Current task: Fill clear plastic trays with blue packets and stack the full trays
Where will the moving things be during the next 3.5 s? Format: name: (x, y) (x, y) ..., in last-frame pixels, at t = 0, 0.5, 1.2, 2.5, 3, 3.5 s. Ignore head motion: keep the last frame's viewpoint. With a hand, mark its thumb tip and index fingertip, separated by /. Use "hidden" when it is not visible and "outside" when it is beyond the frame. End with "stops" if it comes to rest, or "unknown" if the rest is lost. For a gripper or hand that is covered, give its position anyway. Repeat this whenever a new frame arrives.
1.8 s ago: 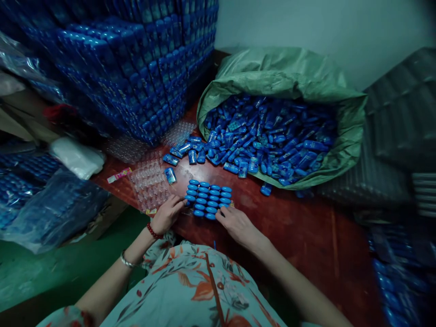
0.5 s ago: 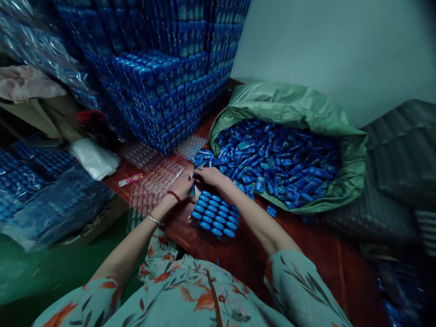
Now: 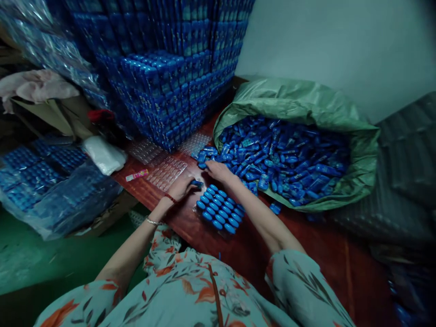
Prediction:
clear tray full of blue packets: (219, 210) (219, 210) (220, 205) hidden (155, 109) (145, 32)
blue packet: (195, 187) (194, 209) (201, 201) hidden hidden hidden
blue packet: (202, 166) (234, 234) (230, 223) hidden hidden hidden
right hand: (209, 169)/(206, 165) (239, 244)/(240, 235) (233, 234)/(225, 232) unknown

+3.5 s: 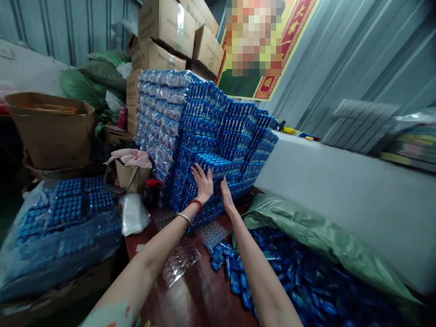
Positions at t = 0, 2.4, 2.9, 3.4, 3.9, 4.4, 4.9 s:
clear plastic tray: hidden outside outside (91, 285) (159, 230) (170, 231) (177, 240)
left hand: (209, 170)/(194, 165) outside outside (84, 285)/(74, 286) (158, 258)/(169, 242) (167, 252)/(178, 247) (211, 264)/(219, 258)

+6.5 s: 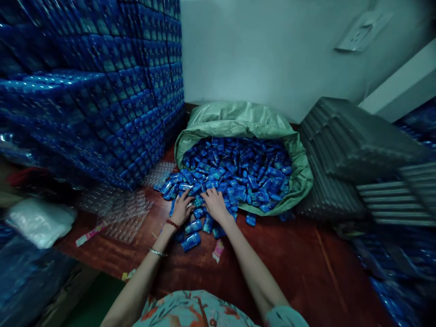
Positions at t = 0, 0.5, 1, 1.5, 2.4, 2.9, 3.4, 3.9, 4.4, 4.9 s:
left hand: (194, 204)/(195, 199) (184, 228)/(185, 220) (188, 226)/(190, 216) (196, 239)/(190, 217) unknown
right hand: (205, 201)/(200, 196) outside/(289, 323) outside (211, 228)/(215, 213) (264, 141)/(266, 142) (241, 142)/(245, 144) (234, 147)/(239, 148) (222, 170)/(224, 165) (228, 200)/(227, 193) (216, 212)/(216, 200)

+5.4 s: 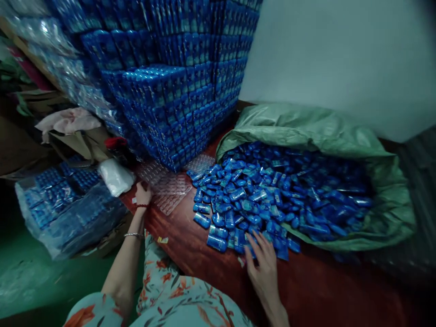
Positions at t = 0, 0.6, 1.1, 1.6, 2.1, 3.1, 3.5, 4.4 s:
clear plastic tray: (166, 184) (184, 219) (219, 261) (226, 258) stops
blue packet: hidden hidden (225, 223) (224, 225) (222, 227) (214, 243) (216, 245) (217, 240)
blue packet: hidden hidden (247, 245) (262, 254) (255, 256) (236, 247) (228, 246) (231, 243)
left hand: (149, 185)/(144, 182) (161, 219)/(158, 211) (197, 253)/(195, 244) (232, 225)/(234, 214) (224, 225)/(225, 217) (207, 246)/(212, 240) (204, 247)/(215, 242) (204, 226)/(207, 218)
right hand: (244, 250)/(243, 234) (209, 227)/(206, 212) (251, 254)/(254, 247) (261, 257)/(263, 255) (261, 257)/(258, 253) (237, 254)/(235, 246) (229, 251)/(227, 243) (229, 223)/(225, 213)

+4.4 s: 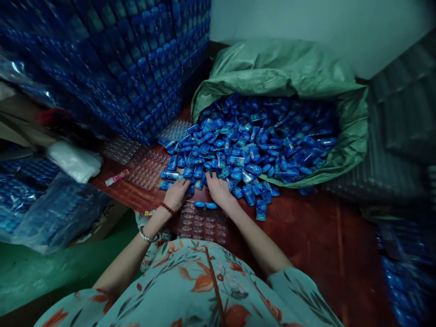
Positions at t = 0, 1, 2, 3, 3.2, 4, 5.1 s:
blue packet: (187, 189) (202, 208) (200, 193) stops
blue packet: (212, 179) (211, 210) (212, 195) stops
blue packet: hidden hidden (204, 177) (199, 211) (196, 203) (199, 198) (199, 198)
blue packet: hidden hidden (232, 194) (211, 211) (211, 206) (211, 201) (211, 201)
blue packet: (166, 185) (166, 185) (166, 185) (166, 185) (166, 185) (167, 185) (193, 207)
blue packet: hidden hidden hidden hidden hidden (213, 177) (217, 206)
left hand: (189, 192)/(191, 185) (196, 214)/(204, 209) (204, 183)/(207, 171) (193, 214)/(201, 209) (197, 208)/(204, 205) (171, 191)/(172, 182) (190, 210)/(197, 206)
right hand: (213, 184)/(208, 176) (216, 215)/(209, 211) (236, 198)/(235, 192) (216, 215)/(208, 210) (213, 209)/(206, 204) (207, 189)/(205, 186) (220, 210)/(218, 204)

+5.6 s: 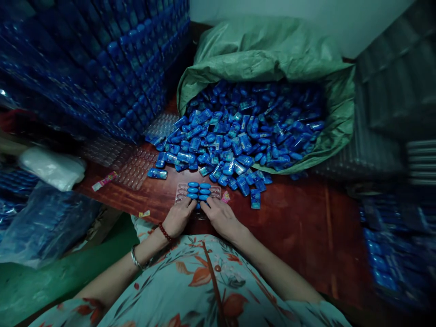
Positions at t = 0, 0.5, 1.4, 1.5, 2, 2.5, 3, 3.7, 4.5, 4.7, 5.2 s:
blue packet: (157, 174) (157, 174) (169, 181) (169, 186) (171, 189) (181, 207) (185, 211) (198, 209) (206, 208) stops
blue packet: (255, 200) (255, 200) (253, 204) (251, 210) (236, 216) (213, 213) (205, 211) (272, 284) hidden hidden hidden
blue packet: hidden hidden hidden hidden hidden hidden hidden hidden (236, 188) (219, 215) (192, 209)
left hand: (190, 207)/(198, 205) (185, 209)/(196, 200) (175, 190)/(177, 184) (174, 195)/(175, 187) (168, 187)/(166, 184) (179, 208)/(177, 203) (182, 214)/(185, 205) (197, 207)/(200, 207) (197, 198)/(200, 193) (208, 221)/(211, 202) (177, 215)/(191, 206)
right hand: (207, 208)/(200, 205) (206, 206)/(202, 203) (255, 198)/(257, 193) (251, 204)/(253, 197) (236, 212)/(235, 205) (218, 218)/(212, 212) (208, 214)/(201, 211) (275, 290)/(264, 273) (235, 194)/(240, 194) (226, 219)/(223, 215) (213, 220)/(207, 217)

